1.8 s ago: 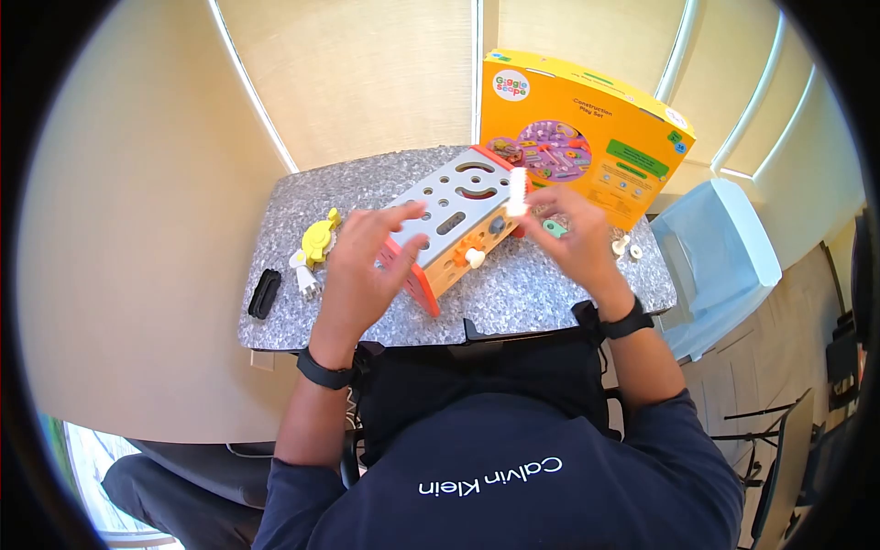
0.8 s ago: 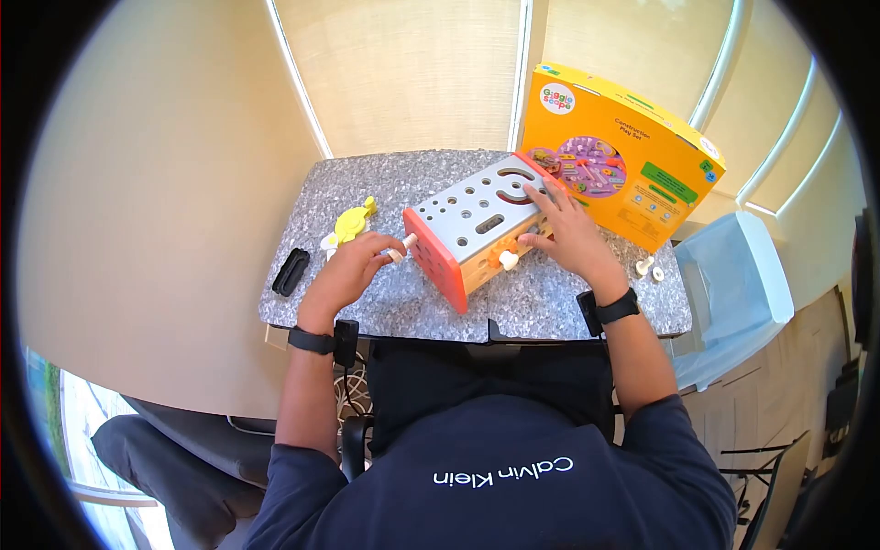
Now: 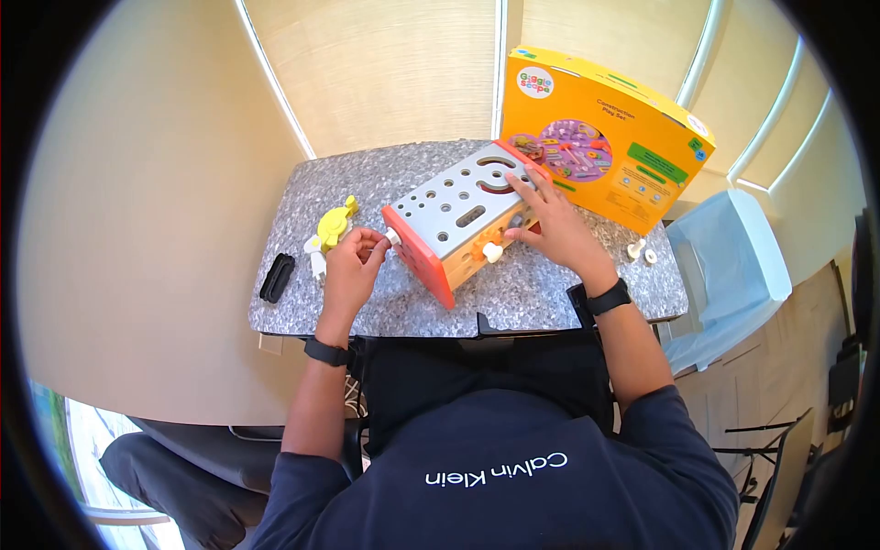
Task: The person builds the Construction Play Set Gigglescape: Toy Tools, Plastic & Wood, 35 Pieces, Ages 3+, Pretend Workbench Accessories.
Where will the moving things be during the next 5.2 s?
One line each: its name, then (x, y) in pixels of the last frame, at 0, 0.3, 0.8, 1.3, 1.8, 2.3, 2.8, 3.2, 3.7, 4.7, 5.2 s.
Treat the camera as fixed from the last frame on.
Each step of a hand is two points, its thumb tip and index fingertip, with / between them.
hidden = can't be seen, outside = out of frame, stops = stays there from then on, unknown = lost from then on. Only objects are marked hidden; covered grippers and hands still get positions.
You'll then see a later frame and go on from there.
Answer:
wooden toy workbench with red ends: (465, 220) (465, 217) (468, 213) (486, 204) (471, 207) (465, 202) (463, 199) (461, 198) (457, 198) (468, 206) (487, 208)
white toy bolt: (392, 238) (397, 235) (396, 235) (417, 229) (434, 225) (450, 222) (447, 226) (444, 226) (477, 232) stops
white toy nut: (650, 256) (650, 256) (650, 256) (650, 256) (650, 256) (650, 256) (650, 256) (650, 256) (650, 256) (653, 255) (541, 245)
left hand: (385, 241)/(381, 240) (406, 256)/(389, 237) (465, 295)/(385, 225) (445, 274)/(436, 234) (400, 262)/(431, 231) (400, 250)/(431, 227) (401, 246)/(433, 227) (402, 245)/(428, 225) (424, 220)/(397, 173) (434, 229)/(404, 181) (457, 234)/(423, 177)
right hand: (505, 231)/(509, 172) (524, 219)/(529, 168) (534, 217)/(535, 197) (570, 190)/(571, 158) (526, 202)/(510, 159) (492, 192)/(480, 150) (488, 178)/(475, 139) (487, 166)/(473, 133) (484, 184)/(474, 141) (647, 257)/(653, 246) (538, 242)/(536, 238)

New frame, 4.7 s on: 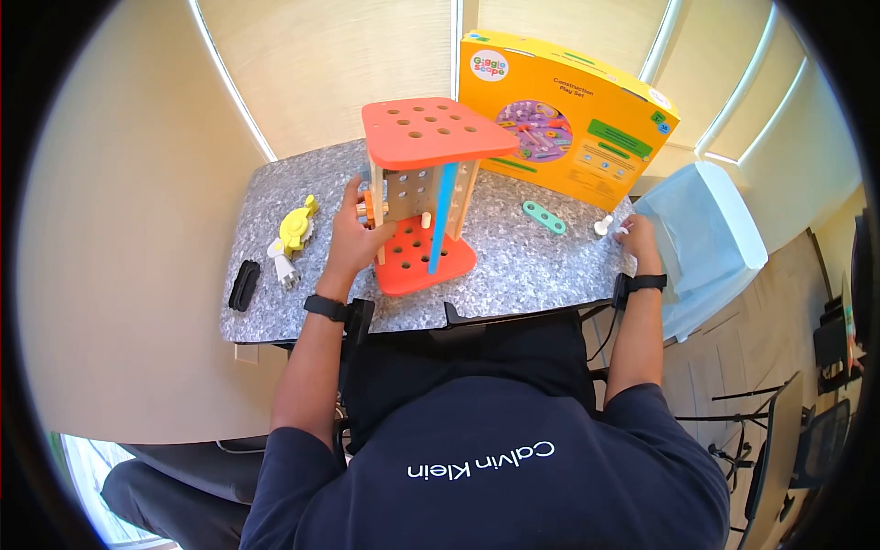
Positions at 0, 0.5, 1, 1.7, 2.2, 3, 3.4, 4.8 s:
wooden toy workbench with red ends: (426, 195) (445, 195) (432, 192) (440, 195) stops
white toy nut: (622, 231) (502, 228) (442, 224) hidden hidden hidden hidden hidden
left hand: (393, 221)/(360, 175) (416, 224)/(378, 170) (407, 222)/(367, 176) (414, 226)/(376, 173) (416, 230)/(380, 174) (416, 232)/(379, 174) (417, 232)/(378, 172) (414, 236)/(373, 178)
right hand: (615, 233)/(621, 222) (499, 225)/(497, 222) (447, 230)/(440, 215) (441, 223)/(426, 207) (439, 218)/(438, 212) (437, 214)/(440, 212) (442, 221)/(435, 208) (438, 216)/(431, 208)

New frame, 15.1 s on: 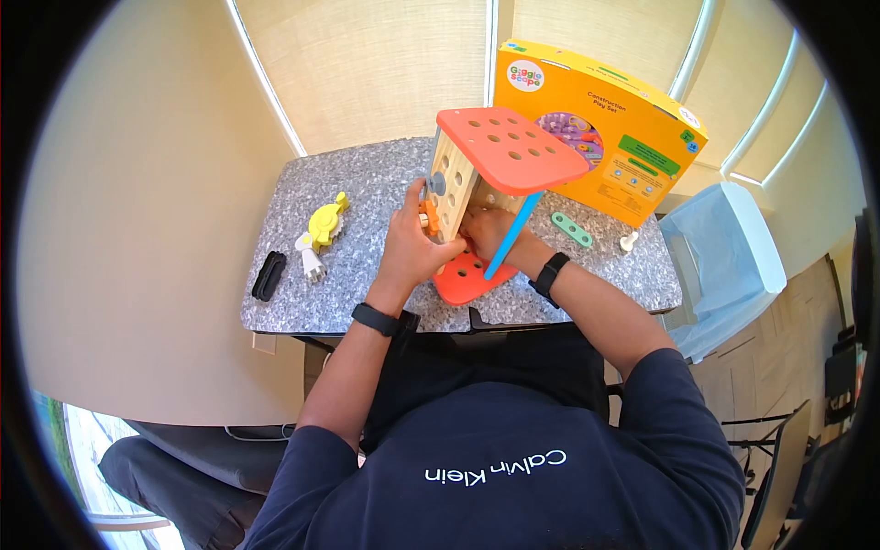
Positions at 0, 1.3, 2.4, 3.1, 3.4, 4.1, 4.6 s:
wooden toy workbench with red ends: (488, 202) (486, 203) (442, 193) (449, 212) (449, 215) stops
white toy bolt: (628, 241) (628, 241) (630, 241) (616, 203) (577, 182) (511, 189) (509, 196)
left hand: (456, 237)/(421, 176) (461, 239)/(425, 178) (416, 237)/(413, 165) (439, 258)/(464, 201) (438, 255)/(463, 204) (446, 230)/(414, 174) (430, 233)/(411, 174)
right hand: (471, 236)/(460, 213) (472, 226)/(468, 218) (645, 225)/(661, 208) (613, 199)/(613, 202) (574, 186)/(579, 173) (516, 182)/(510, 170) (493, 171)/(517, 167)

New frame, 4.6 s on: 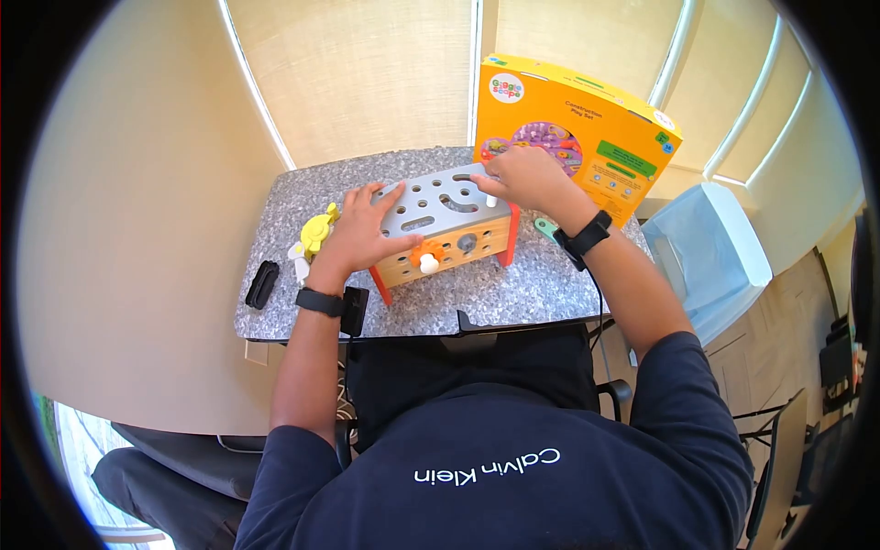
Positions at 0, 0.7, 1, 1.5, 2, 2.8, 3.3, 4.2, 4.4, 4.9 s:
right hand: (477, 178)/(499, 174) (501, 183)/(490, 179) (487, 177)/(504, 168) (493, 178)/(494, 165) (483, 176)/(514, 174) (485, 175)/(491, 164) (494, 179)/(512, 174) (497, 188)/(488, 176) (496, 184)/(492, 173) (495, 179)/(505, 169)

